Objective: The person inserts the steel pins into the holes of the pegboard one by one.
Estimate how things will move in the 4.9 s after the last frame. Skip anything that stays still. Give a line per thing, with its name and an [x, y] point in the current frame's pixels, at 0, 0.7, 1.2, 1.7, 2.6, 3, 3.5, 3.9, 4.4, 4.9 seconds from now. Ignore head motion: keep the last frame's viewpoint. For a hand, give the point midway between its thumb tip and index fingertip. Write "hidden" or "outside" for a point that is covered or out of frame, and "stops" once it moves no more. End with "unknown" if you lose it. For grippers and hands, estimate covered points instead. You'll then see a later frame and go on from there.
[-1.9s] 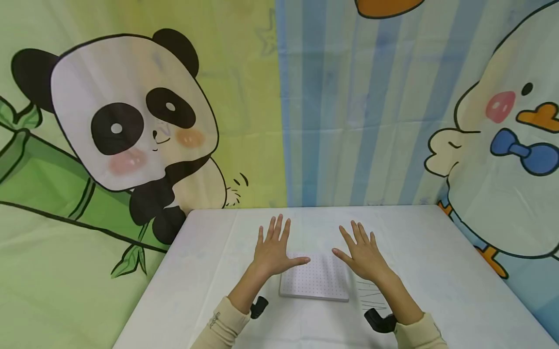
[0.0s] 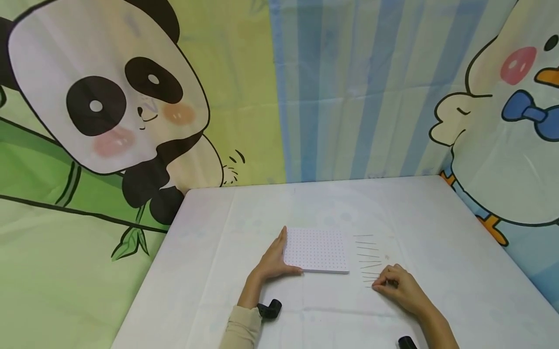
steel pin: [374, 287] [353, 256] [328, 262] stops
right hand: [373, 288] [353, 255] [328, 260] [326, 262] [325, 263] [331, 261] [368, 271] [373, 279] stops

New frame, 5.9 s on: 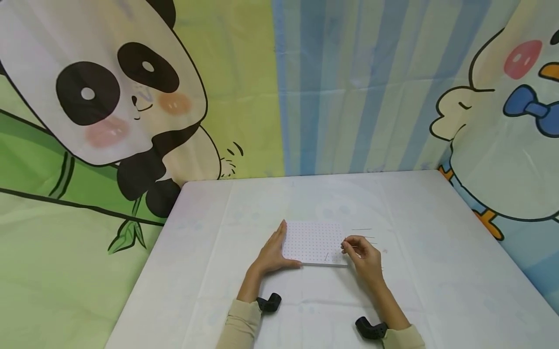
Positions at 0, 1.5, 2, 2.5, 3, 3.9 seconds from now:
steel pin: [343, 248] [324, 254] stops
right hand: [344, 246] [323, 253] [324, 254] [324, 252] [344, 252] [366, 268]

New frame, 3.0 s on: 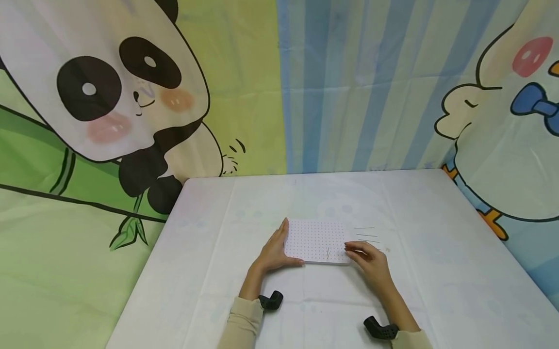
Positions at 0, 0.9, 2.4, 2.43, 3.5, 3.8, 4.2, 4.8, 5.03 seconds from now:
steel pin: [375, 269] [370, 268] [365, 259] [364, 258] [328, 246] stops
right hand: [346, 251] [368, 268] [365, 259] [364, 258] [328, 243] stops

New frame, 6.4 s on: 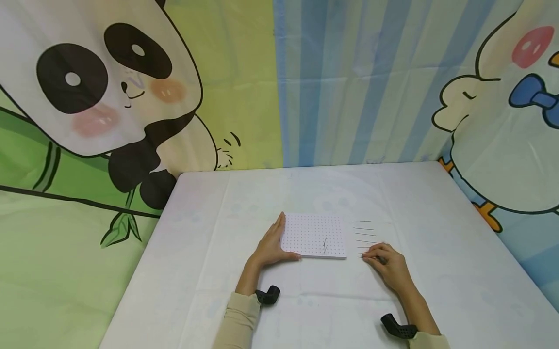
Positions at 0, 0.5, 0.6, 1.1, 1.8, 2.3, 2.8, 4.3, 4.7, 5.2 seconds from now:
steel pin: [364, 257] [364, 256] [364, 253] [344, 235] [325, 238] stops
right hand: [364, 259] [364, 258] [365, 254] [343, 233] [325, 235] [324, 238] [324, 238] [365, 248] [363, 251] [361, 254]

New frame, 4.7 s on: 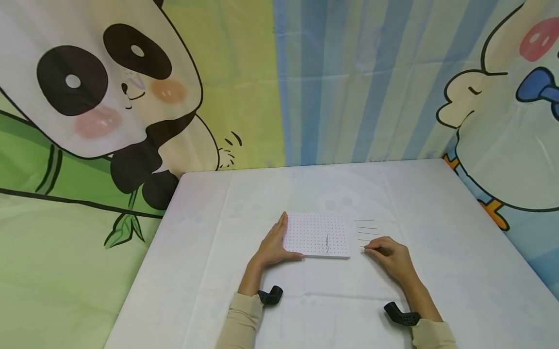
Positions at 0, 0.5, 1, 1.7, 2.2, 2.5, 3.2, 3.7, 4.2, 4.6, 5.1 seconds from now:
steel pin: [367, 252] [365, 251] [365, 250] [360, 237] [335, 231] [327, 233] stops
right hand: [366, 251] [364, 253] [364, 251] [359, 235] [337, 227] [328, 229] [325, 233] [326, 233] [349, 234] [368, 242] [365, 246]

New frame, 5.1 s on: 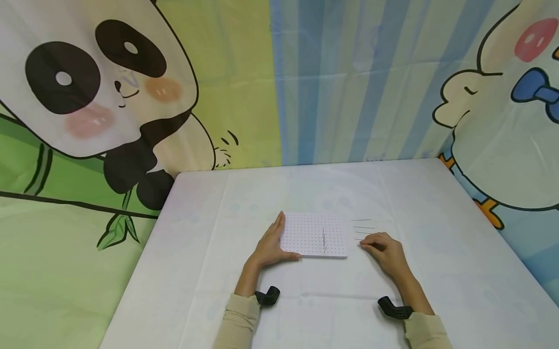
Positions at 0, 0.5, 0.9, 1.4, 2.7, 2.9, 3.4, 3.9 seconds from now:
steel pin: [362, 245] [361, 246] [361, 243] [350, 232] [323, 230] stops
right hand: [361, 246] [361, 247] [362, 244] [350, 228] [322, 230] [323, 230] [356, 229] [363, 238]

